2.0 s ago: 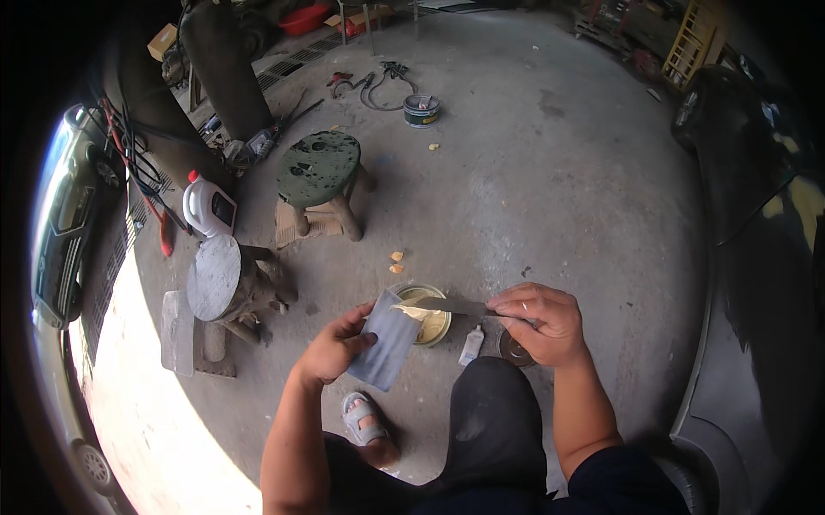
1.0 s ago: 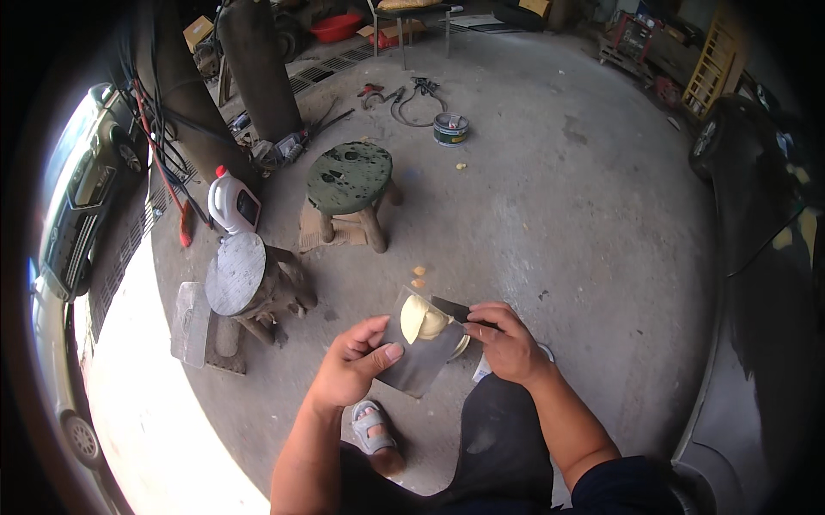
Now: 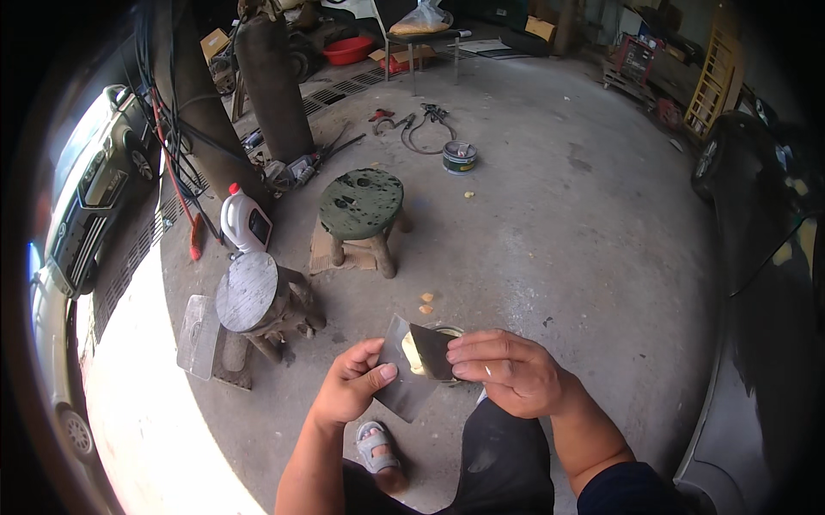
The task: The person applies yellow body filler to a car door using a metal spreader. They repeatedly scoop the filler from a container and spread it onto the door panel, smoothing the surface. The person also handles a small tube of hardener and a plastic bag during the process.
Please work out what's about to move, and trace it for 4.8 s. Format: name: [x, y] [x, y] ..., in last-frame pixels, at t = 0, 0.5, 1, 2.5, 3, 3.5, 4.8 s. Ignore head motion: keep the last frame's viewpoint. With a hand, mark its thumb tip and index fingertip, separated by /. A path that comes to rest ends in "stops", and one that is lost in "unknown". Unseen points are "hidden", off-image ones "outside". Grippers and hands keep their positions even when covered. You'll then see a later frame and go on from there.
metal spreader: [406, 370] [402, 346] [394, 341] [387, 334] [397, 356] [407, 375] [449, 376]
dark metal spreader: [436, 351] [471, 325] [457, 370] [450, 351] [445, 340] [429, 337] [462, 314]
left hand: [391, 370]/[394, 341] [392, 352]/[385, 334] [387, 349]/[378, 330] [382, 356]/[381, 316] [394, 363]/[402, 334] [387, 375]/[393, 348] [432, 375]/[440, 350]
right hand: [481, 372]/[464, 365] [487, 352]/[493, 309] [454, 381]/[444, 351] [461, 348]/[467, 325] [459, 332]/[455, 299] [466, 359]/[442, 351] [480, 344]/[477, 315]

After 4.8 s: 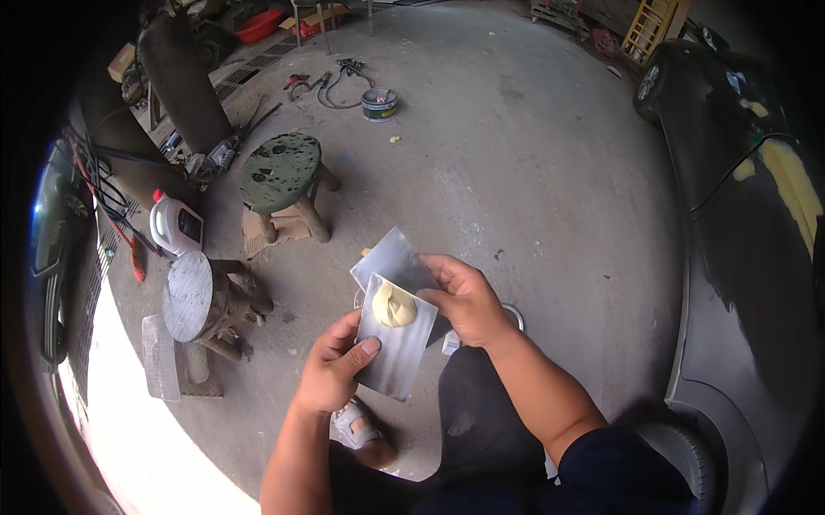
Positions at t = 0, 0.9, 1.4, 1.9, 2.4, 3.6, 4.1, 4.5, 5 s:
metal spreader: [393, 337] [304, 308] [301, 320] [293, 338] [293, 338] [269, 353] [283, 352] [297, 339] [327, 312]
dark metal spreader: [393, 264] [333, 300] [323, 296] [310, 311] [302, 306] [284, 320] [296, 318] [283, 291] [300, 273]
round metal can lid: [512, 319] [512, 319] [512, 319] [501, 326] [504, 327] [388, 311] stops
white hardener tube: [451, 342] [451, 342] [451, 342] [451, 342] [451, 342] [451, 342] [457, 335] [475, 305] [394, 312]
left hand: [373, 340]/[377, 309] [298, 329]/[294, 298] [287, 327]/[282, 296] [279, 345]/[272, 315] [280, 348]/[273, 319] [257, 363]/[246, 336] [271, 363]/[263, 335] [287, 346]/[283, 322] [315, 321]/[311, 300]
right hand: [420, 293]/[411, 262] [522, 342]/[527, 344] [527, 348]/[528, 351] [513, 348]/[518, 354] [517, 343]/[524, 347] [464, 321]/[473, 317] [451, 336]/[472, 325] [485, 301]/[481, 292] [402, 302]/[407, 279]

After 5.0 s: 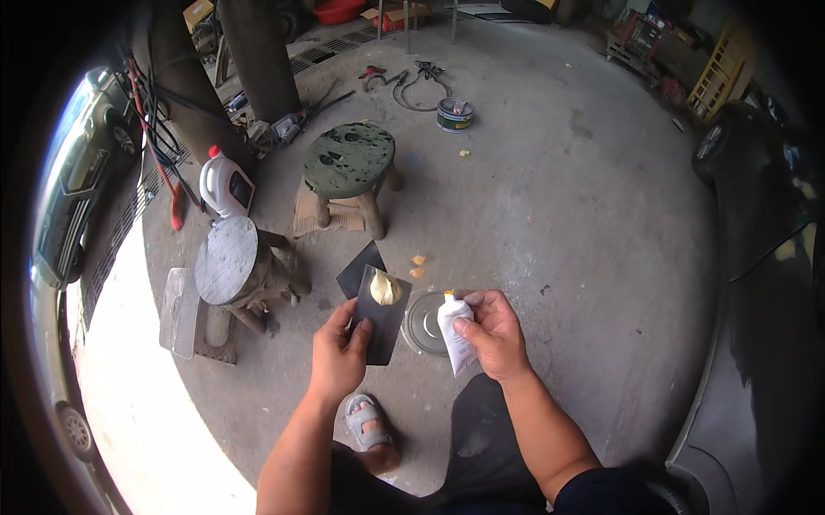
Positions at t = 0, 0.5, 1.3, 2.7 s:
white hardener tube: [456, 332] [421, 340] [417, 331] [466, 303]
right hand: [461, 323]/[469, 301] [423, 326]/[426, 301] [429, 306]/[422, 293] [470, 287]/[473, 264]

